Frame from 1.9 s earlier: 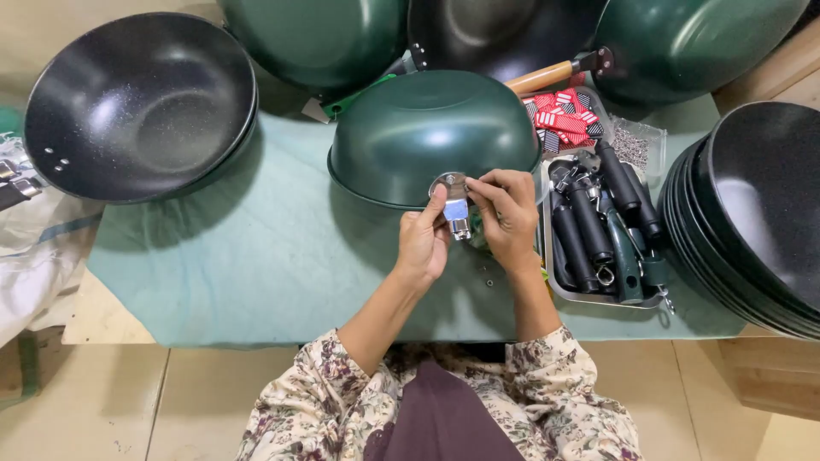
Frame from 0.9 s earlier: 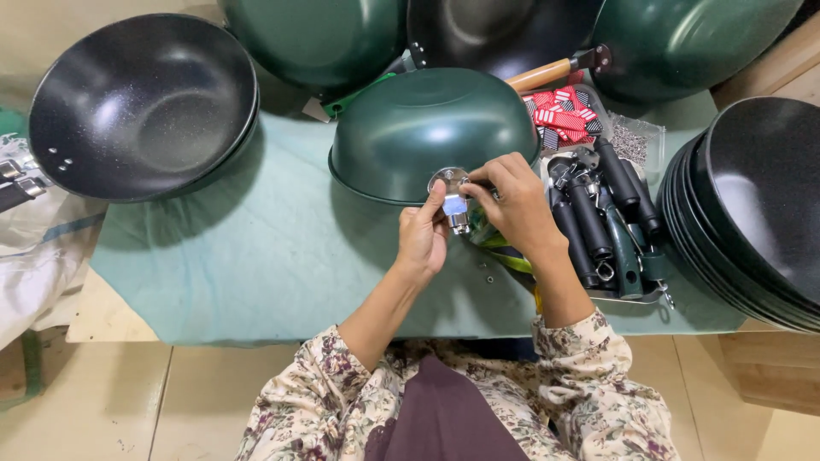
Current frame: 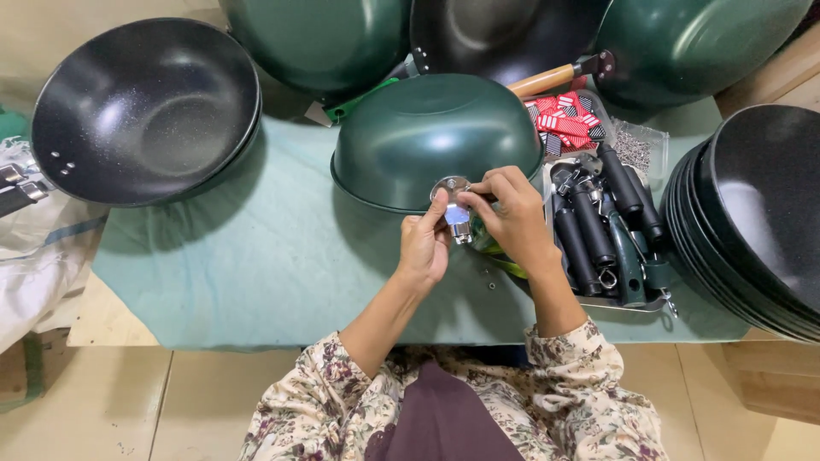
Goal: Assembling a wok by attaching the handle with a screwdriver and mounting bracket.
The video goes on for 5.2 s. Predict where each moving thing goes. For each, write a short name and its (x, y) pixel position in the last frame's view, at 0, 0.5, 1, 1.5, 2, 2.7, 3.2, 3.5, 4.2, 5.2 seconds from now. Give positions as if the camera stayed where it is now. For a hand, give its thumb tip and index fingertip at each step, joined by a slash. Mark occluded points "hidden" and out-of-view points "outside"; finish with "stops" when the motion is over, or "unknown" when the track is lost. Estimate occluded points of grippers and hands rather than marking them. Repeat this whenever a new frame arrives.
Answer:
left hand: (446, 192)/(454, 202) (446, 192)/(452, 194) (446, 190)/(454, 197) (448, 190)/(456, 200) (447, 192)/(455, 196) (452, 191)/(460, 206) (440, 191)/(456, 202) (434, 192)/(453, 197) (438, 197)/(440, 196) (435, 198)/(431, 199)
right hand: (461, 193)/(476, 188) (501, 188)/(487, 202) (508, 191)/(472, 188) (492, 188)/(477, 180) (468, 190)/(474, 192) (488, 271)/(497, 267) (488, 269)/(492, 267) (490, 259)/(490, 259) (465, 195)/(471, 191) (534, 282)/(531, 276)

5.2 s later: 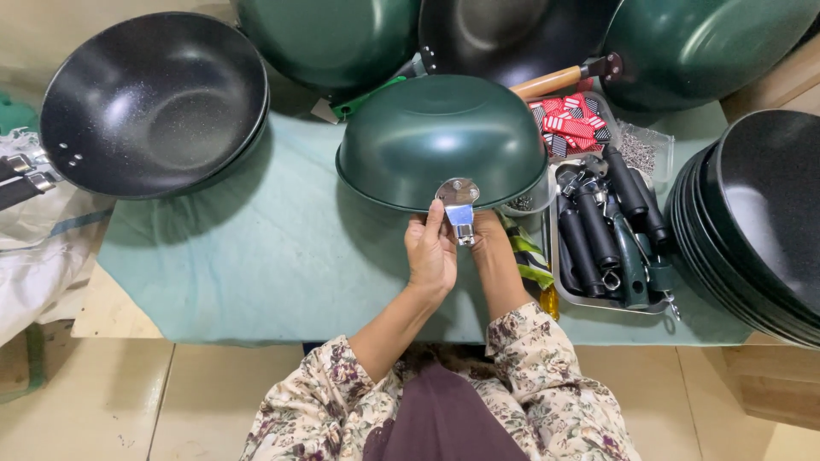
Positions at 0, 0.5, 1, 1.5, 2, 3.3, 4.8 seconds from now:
small metal nut: hidden hidden hidden hidden (501, 283) (440, 201) (445, 199)
right hand: (536, 289)/(534, 282) (549, 295)/(542, 288) (478, 185)/(469, 182) (482, 192)/(470, 190) (502, 277)/(502, 267) (445, 197)/(442, 195) (445, 192)/(451, 180)

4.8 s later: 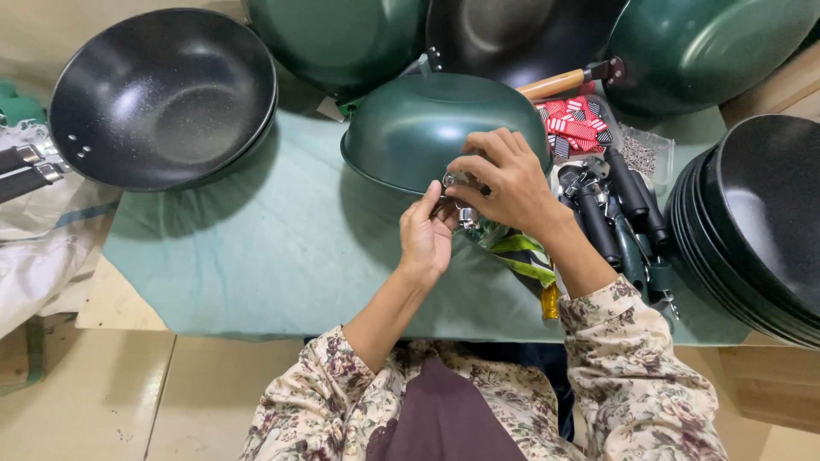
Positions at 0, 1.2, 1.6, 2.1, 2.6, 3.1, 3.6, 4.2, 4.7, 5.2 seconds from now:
green wok with black interior: (443, 137) (446, 136) (446, 137) (446, 135) (444, 138) (443, 136) (442, 128) (442, 113) (431, 91) (403, 80)
chrome mounting bracket: (464, 206) (465, 198) (465, 211) (464, 193) (458, 201) (445, 197) (431, 186) (411, 154) (311, 106) (257, 135)
small metal nut: (448, 181) (451, 179) (450, 178) (449, 177) (442, 184) (429, 183) (416, 173) (395, 145) hidden hidden
left hand: (437, 183)/(441, 196) (438, 177)/(441, 196) (437, 182)/(440, 196) (437, 180)/(438, 198) (430, 187)/(430, 204) (370, 223)/(352, 206) (368, 163)/(372, 120) (353, 139)/(360, 98) (327, 129)/(328, 119) (335, 165)/(328, 162)
right hand: (447, 180)/(453, 168) (476, 166)/(456, 175) (444, 175)/(452, 177) (486, 166)/(486, 168) (520, 176)/(505, 183) (504, 163)/(501, 165) (527, 150)/(486, 156) (533, 107)/(528, 96) (524, 78)/(541, 56) (505, 125)/(508, 116)

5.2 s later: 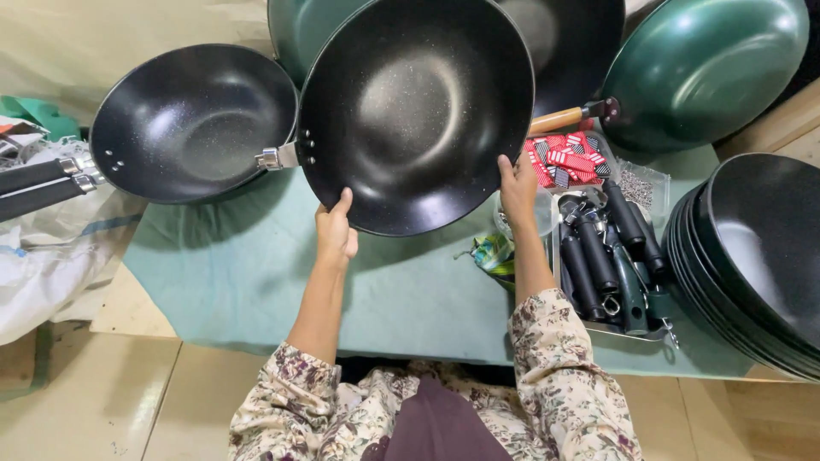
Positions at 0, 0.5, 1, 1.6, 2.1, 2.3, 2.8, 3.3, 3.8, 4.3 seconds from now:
green wok with black interior: (415, 113) (419, 160) (424, 185) (427, 201) (430, 217) (427, 217) (418, 218) (410, 216) stops
chrome mounting bracket: (278, 158) (298, 188) (309, 194) (325, 154) (349, 141) (344, 142) (335, 148) stops
left hand: (348, 187)/(342, 185) (374, 235)/(361, 236) (368, 244)/(360, 247) (344, 222)/(343, 223) (342, 212)/(345, 210) (340, 214)/(344, 212) (337, 214)/(336, 213) (404, 205)/(419, 178) (544, 299)/(559, 287) (544, 312)/(553, 298)
right hand: (509, 157)/(512, 149) (520, 176)/(530, 149) (521, 195)/(530, 170) (499, 263)/(491, 250) (464, 304)/(457, 299) (468, 299)/(459, 298) (463, 297)/(455, 297) (513, 283)/(509, 272) (544, 329)/(553, 315) (554, 354)/(562, 331)

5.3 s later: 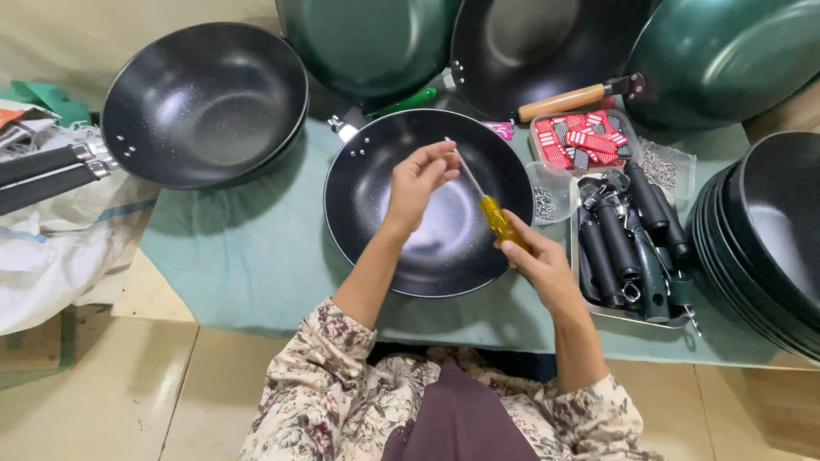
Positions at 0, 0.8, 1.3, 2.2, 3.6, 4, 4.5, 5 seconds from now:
chrome mounting bracket: (343, 128) (337, 129) (326, 140) hidden (315, 174) (314, 174) (305, 187) (304, 184)
yellow-handled screwdriver: (489, 209) (411, 171) (413, 172) (409, 173) (402, 191) (403, 187) (398, 181) (398, 181)
left hand: (442, 161)/(451, 143) (341, 115)/(303, 109) (336, 146)/(310, 130) (353, 136)/(336, 149) (345, 173)/(333, 169) (348, 176)/(334, 183) (336, 181)/(324, 180) (338, 181)/(327, 190)
right hand: (502, 244)/(505, 213) (428, 189)/(427, 172) (434, 187)/(432, 170) (432, 188)/(428, 169) (430, 204)/(422, 186) (435, 200)/(425, 178) (434, 189)/(425, 162) (431, 169)/(427, 170)

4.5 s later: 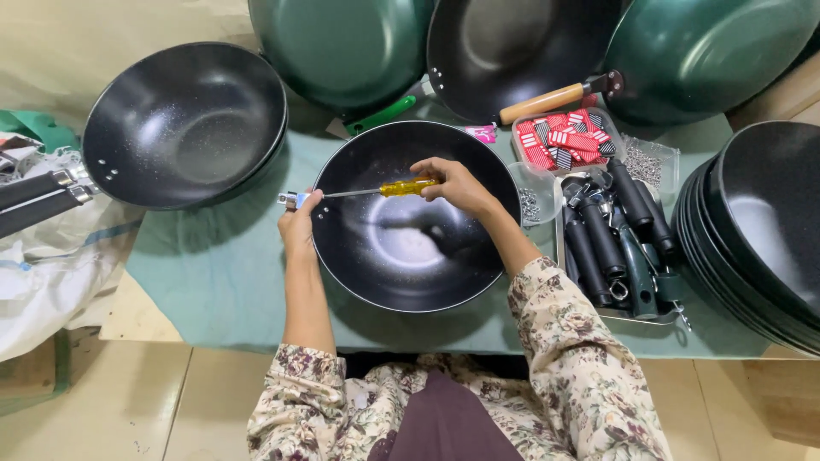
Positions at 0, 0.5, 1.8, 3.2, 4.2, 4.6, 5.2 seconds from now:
left hand: (325, 192)/(314, 191) (326, 192)/(317, 201) (313, 201)/(313, 200) (275, 228)/(271, 223) (322, 198)/(313, 189) (321, 200)/(315, 194) (318, 204)/(315, 207)
right hand: (423, 194)/(413, 168) (419, 176)/(415, 176) (421, 186)/(420, 175) (421, 176)/(418, 181) (426, 194)/(424, 181) stops

